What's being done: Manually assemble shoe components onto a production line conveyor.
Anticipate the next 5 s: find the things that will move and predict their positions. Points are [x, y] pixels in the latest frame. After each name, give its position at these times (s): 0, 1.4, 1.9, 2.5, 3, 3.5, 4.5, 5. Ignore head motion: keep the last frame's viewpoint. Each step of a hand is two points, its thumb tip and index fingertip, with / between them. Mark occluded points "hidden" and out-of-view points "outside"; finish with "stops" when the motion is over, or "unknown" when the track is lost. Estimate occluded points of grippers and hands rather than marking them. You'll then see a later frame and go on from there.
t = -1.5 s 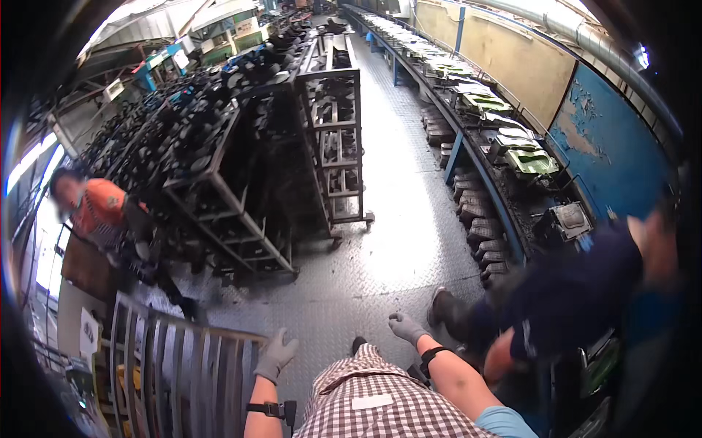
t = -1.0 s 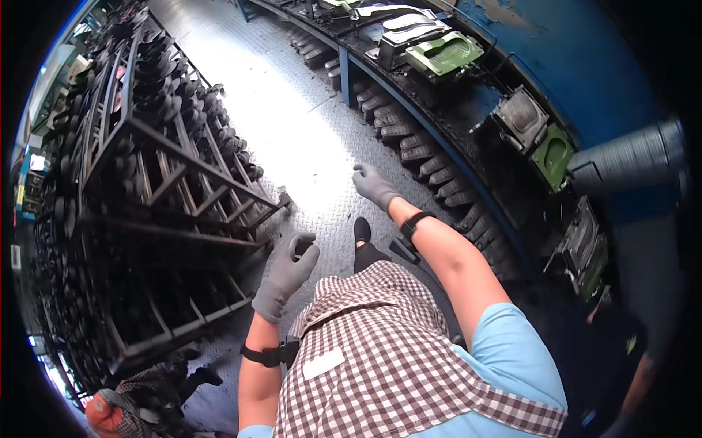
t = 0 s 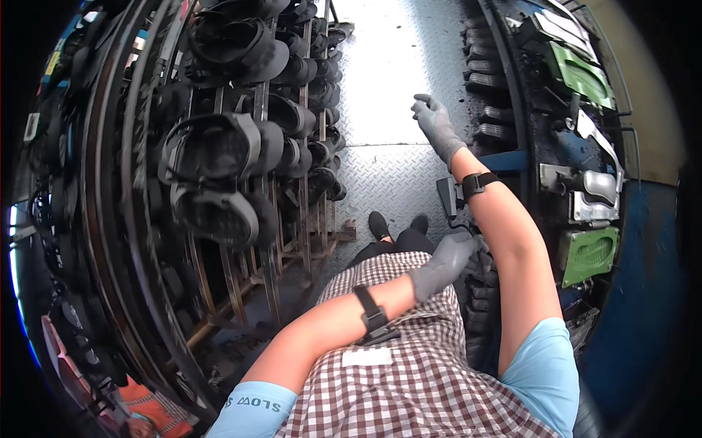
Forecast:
black sandal upper with blue insole: hidden [357, 204] [355, 212] [344, 290] [376, 340] hidden hidden hidden
pair of black sandal uppers with blue insoles: hidden [374, 169] [378, 170] [408, 164] [372, 198] [341, 265] [343, 226] [390, 343]
left hand: [473, 241]/[480, 246] [362, 217]/[358, 211] [360, 231]/[364, 219] [358, 291]/[355, 290] [377, 315]/[373, 312] [389, 324]/[385, 321] [377, 310]/[374, 305] [397, 357]/[394, 357]
right hand: [415, 106]/[414, 100] [386, 179]/[381, 176] [389, 192]/[385, 181] [425, 180]/[418, 176] [387, 214]/[378, 206] [364, 265]/[354, 261] [363, 231]/[352, 226] [337, 292]/[333, 293]

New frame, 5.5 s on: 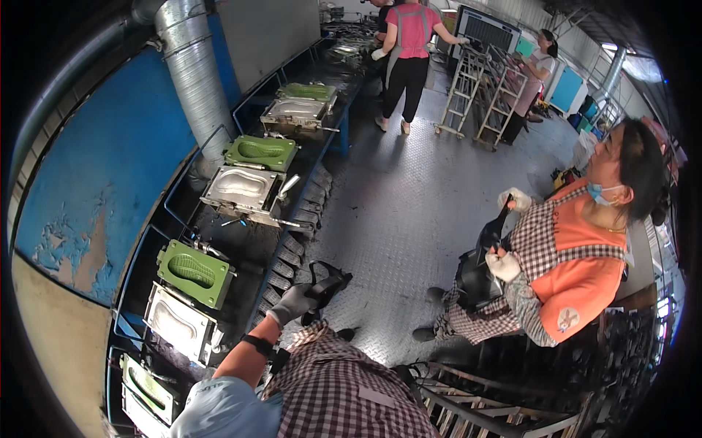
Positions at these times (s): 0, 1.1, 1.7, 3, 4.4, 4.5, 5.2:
black sandal upper with blue insole: [406, 380] [275, 168] [279, 182] [286, 119] hidden hidden [310, 87]
pair of black sandal uppers with blue insoles: [326, 285] [416, 281] [405, 234] [416, 182] [406, 140] [406, 140] [408, 128]
left hand: [318, 304]/[317, 297] [284, 183]/[282, 180] [287, 201]/[283, 198] [305, 134]/[302, 132] [302, 105]/[297, 106] [303, 104]/[298, 104] [318, 91]/[314, 90]
right hand: [411, 371]/[413, 362] [410, 283]/[414, 277] [401, 243]/[405, 244] [416, 187]/[412, 189] [401, 141]/[401, 145] [401, 140]/[402, 145] [403, 130]/[404, 135]

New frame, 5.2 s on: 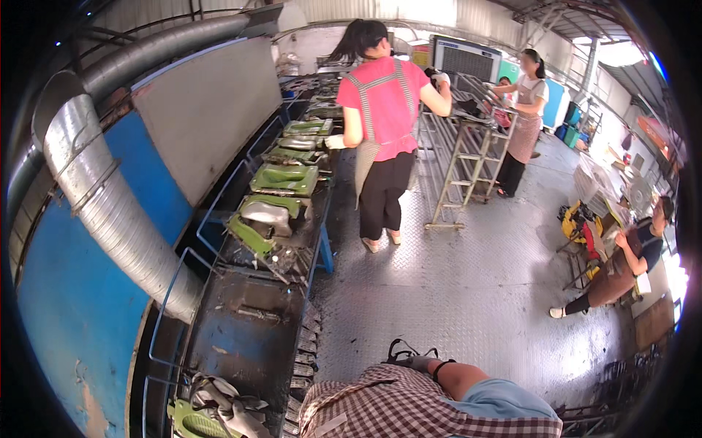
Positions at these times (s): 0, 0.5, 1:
black sandal upper with blue insole: [217, 396] [275, 364] [289, 356]
pair of black sandal uppers with blue insoles: [406, 355] [408, 346] [405, 330]
left hand: [234, 402]/[227, 400] [279, 377]/[275, 374] [300, 366]/[296, 361]
right hand: [399, 368]/[400, 365] [403, 359]/[404, 355] [406, 344]/[408, 342]

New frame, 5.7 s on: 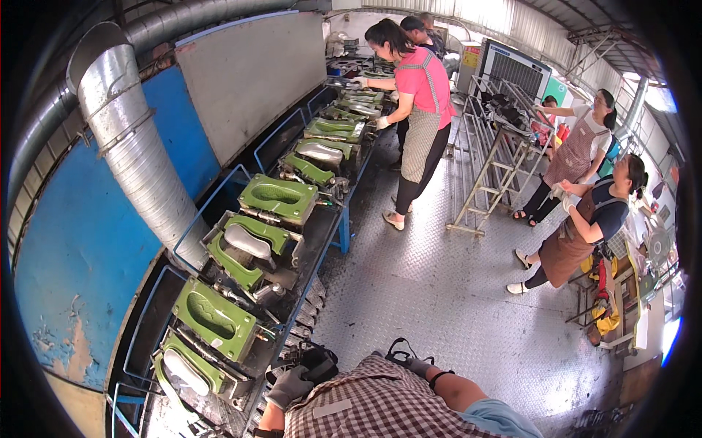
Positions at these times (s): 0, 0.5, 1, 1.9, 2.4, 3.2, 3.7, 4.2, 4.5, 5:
black sandal upper with blue insole: [307, 362] [315, 343] [321, 322] [337, 285] [346, 265] [357, 238] [362, 223] [369, 208] [372, 201] [376, 190]
left hand: [312, 385]/[307, 372] [320, 363]/[313, 351] [325, 343]/[318, 333] [342, 302]/[335, 296] [352, 282]/[344, 276] [363, 252]/[355, 248] [368, 235]/[360, 233] [375, 219]/[366, 218] [378, 210]/[371, 209] [382, 198]/[375, 198]

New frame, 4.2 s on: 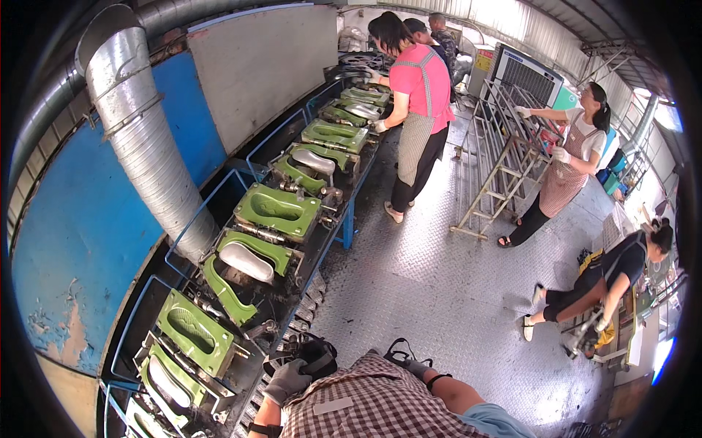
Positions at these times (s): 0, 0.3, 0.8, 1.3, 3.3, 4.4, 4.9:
black sandal upper with blue insole: [308, 355] [314, 343] [324, 322] [332, 301] [364, 228] [362, 130] [357, 94]
pair of black sandal uppers with blue insoles: hidden hidden hidden hidden hidden [425, 150] [411, 104]
left hand: [311, 378]/[305, 364] [317, 365]/[312, 352] [327, 344]/[321, 333] [336, 323]/[329, 312] [369, 242]/[361, 238] [371, 134]/[359, 135] [361, 96]/[356, 97]

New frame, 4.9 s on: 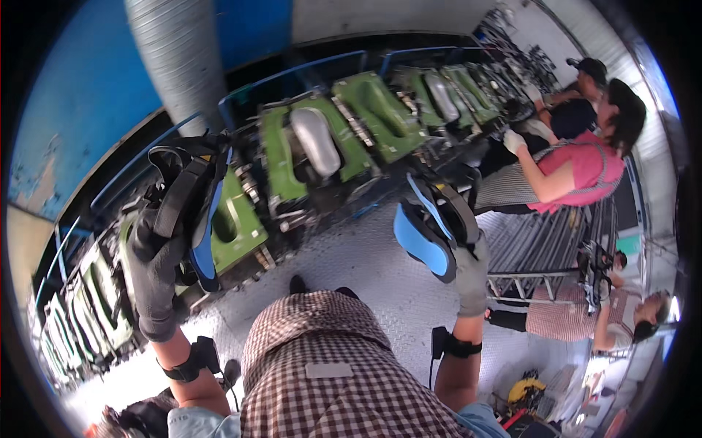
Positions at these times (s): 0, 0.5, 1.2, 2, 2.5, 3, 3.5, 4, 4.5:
black sandal upper with blue insole: [195, 206] [434, 55] [416, 83] [353, 109] [316, 143] [318, 163] [307, 174] [313, 167] [311, 143]
pair of black sandal uppers with blue insoles: [435, 228] [500, 93] [466, 85] stops
green hinged mold frame with silver last: [315, 147] [315, 147] [315, 147] [306, 155] [299, 157] [299, 157] [299, 157] [304, 152] [306, 146]
left hand: [181, 239]/[180, 223] [438, 73]/[437, 61] [437, 98]/[423, 72] [307, 137]/[301, 144] [323, 187]/[316, 183] [317, 202]/[306, 199] [321, 222]/[295, 207] [307, 152]/[299, 165] [300, 134]/[288, 141]
right hand: [456, 240]/[460, 231] [510, 115]/[511, 106] [452, 125]/[446, 116] [373, 131]/[371, 132] [332, 181]/[321, 170] [329, 195]/[337, 183] [329, 203]/[327, 196] [329, 173]/[336, 160] [331, 140]/[331, 127]

